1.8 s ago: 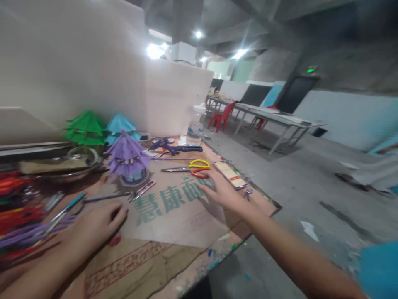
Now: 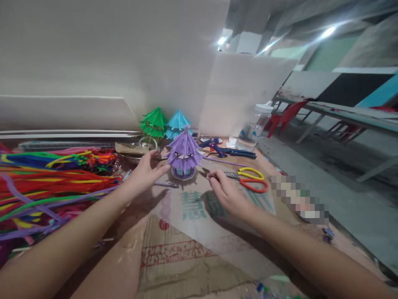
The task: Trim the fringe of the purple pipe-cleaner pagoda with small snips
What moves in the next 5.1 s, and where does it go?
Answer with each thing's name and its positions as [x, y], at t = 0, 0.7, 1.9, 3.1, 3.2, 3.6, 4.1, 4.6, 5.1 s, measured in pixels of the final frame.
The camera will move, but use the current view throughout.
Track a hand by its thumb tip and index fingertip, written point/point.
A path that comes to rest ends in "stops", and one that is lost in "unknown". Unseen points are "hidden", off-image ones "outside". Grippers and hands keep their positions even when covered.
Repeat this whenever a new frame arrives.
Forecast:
purple pipe-cleaner pagoda: [184, 155] [178, 156] [185, 156] [186, 158] [186, 158] [187, 159] [184, 157] [170, 155] [170, 154]
small thread snips: [205, 173] [202, 146] [203, 148] [202, 152] [200, 153] [200, 154] [204, 149] [211, 157] [206, 151]
left hand: [169, 163]/[160, 150] [180, 137]/[180, 136] [184, 128]/[183, 132] [188, 131]/[187, 133] [188, 131]/[187, 133] [189, 132]/[188, 134] [187, 127]/[186, 131] [176, 129]/[175, 130] [174, 129]/[178, 131]
right hand: [209, 178]/[204, 179] [203, 148]/[200, 152] [205, 153]/[201, 149] [203, 157]/[199, 153] [202, 157]/[199, 153] [202, 157]/[198, 154] [208, 152]/[203, 148] [210, 161]/[206, 149] [205, 157]/[204, 149]

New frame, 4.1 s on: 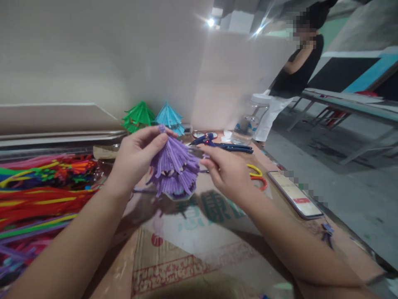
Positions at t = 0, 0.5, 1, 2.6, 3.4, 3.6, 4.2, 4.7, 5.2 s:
purple pipe-cleaner pagoda: [174, 166] [158, 163] [160, 161] [159, 143] [172, 169] [174, 174] stops
small thread snips: [198, 153] [207, 163] [202, 155] [214, 157] [200, 163] [199, 163] [195, 165] stops
left hand: [175, 130]/[174, 133] [160, 132]/[160, 134] [159, 132]/[165, 134] [134, 115]/[142, 116] [169, 141]/[173, 142] [172, 146]/[176, 149] [175, 145]/[180, 146] stops
right hand: [203, 157]/[196, 151] [206, 170]/[200, 153] [199, 165]/[198, 152] [210, 165]/[210, 152] [201, 168]/[197, 162] [201, 169]/[197, 163] stops

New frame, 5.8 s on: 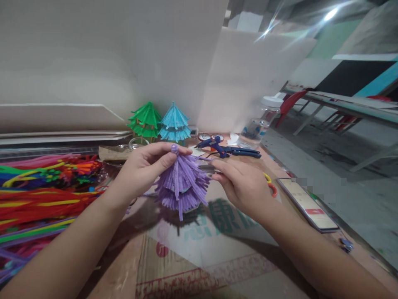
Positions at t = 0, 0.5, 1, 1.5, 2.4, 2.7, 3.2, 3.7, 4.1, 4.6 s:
small thread snips: [208, 169] [202, 178] [212, 175] [218, 172] [209, 178] [207, 177] [205, 178] stops
left hand: [184, 154]/[188, 154] [184, 156]/[190, 155] [187, 154]/[191, 152] [188, 154]/[189, 151] [179, 145]/[177, 147] [179, 145]/[178, 148] [180, 147]/[180, 150] [180, 147]/[180, 150] [182, 150]/[181, 151] [183, 149]/[181, 151]
right hand: [213, 175]/[209, 169] [208, 185]/[203, 178] [212, 182]/[209, 171] [216, 179]/[212, 165] [210, 185]/[209, 179] [207, 184]/[207, 178] [205, 185]/[207, 180] stops

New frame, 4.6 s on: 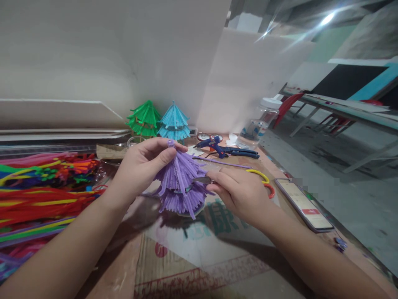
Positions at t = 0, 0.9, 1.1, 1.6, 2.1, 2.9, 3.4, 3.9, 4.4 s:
purple pipe-cleaner pagoda: [182, 181] [183, 184] [183, 183] [184, 187] stops
left hand: [185, 149]/[182, 150] [187, 150]/[184, 153] [188, 151]/[180, 154] [191, 155]/[180, 159] [191, 156]/[182, 161] [186, 154]/[184, 160] stops

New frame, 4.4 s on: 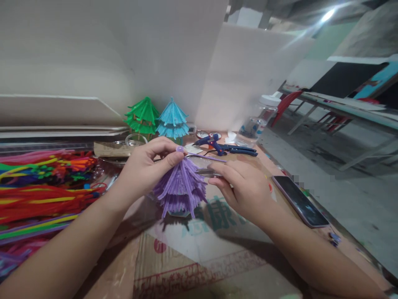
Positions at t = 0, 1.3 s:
left hand: [184, 153]/[183, 159] [182, 144]/[175, 150]

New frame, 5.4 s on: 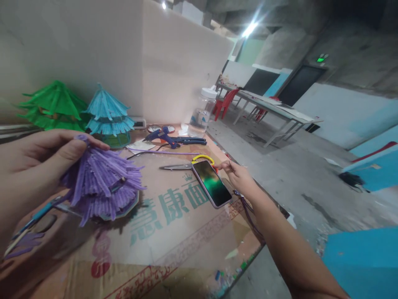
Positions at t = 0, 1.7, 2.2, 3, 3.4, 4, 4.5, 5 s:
purple pipe-cleaner pagoda: hidden hidden hidden [90, 192] [65, 192] outside outside outside
small thread snips: hidden [243, 186] [249, 179] [199, 165] [119, 171] [119, 190] [104, 192] [107, 191]
smartphone: [211, 183] [231, 173] [237, 171] [230, 179] [218, 191] stops
right hand: [221, 165]/[217, 172] [230, 189]/[245, 172] [236, 184]/[243, 176] [194, 168]/[186, 169] [116, 179]/[119, 189] [118, 193]/[118, 207] [97, 198]/[111, 214] [100, 199]/[117, 212]

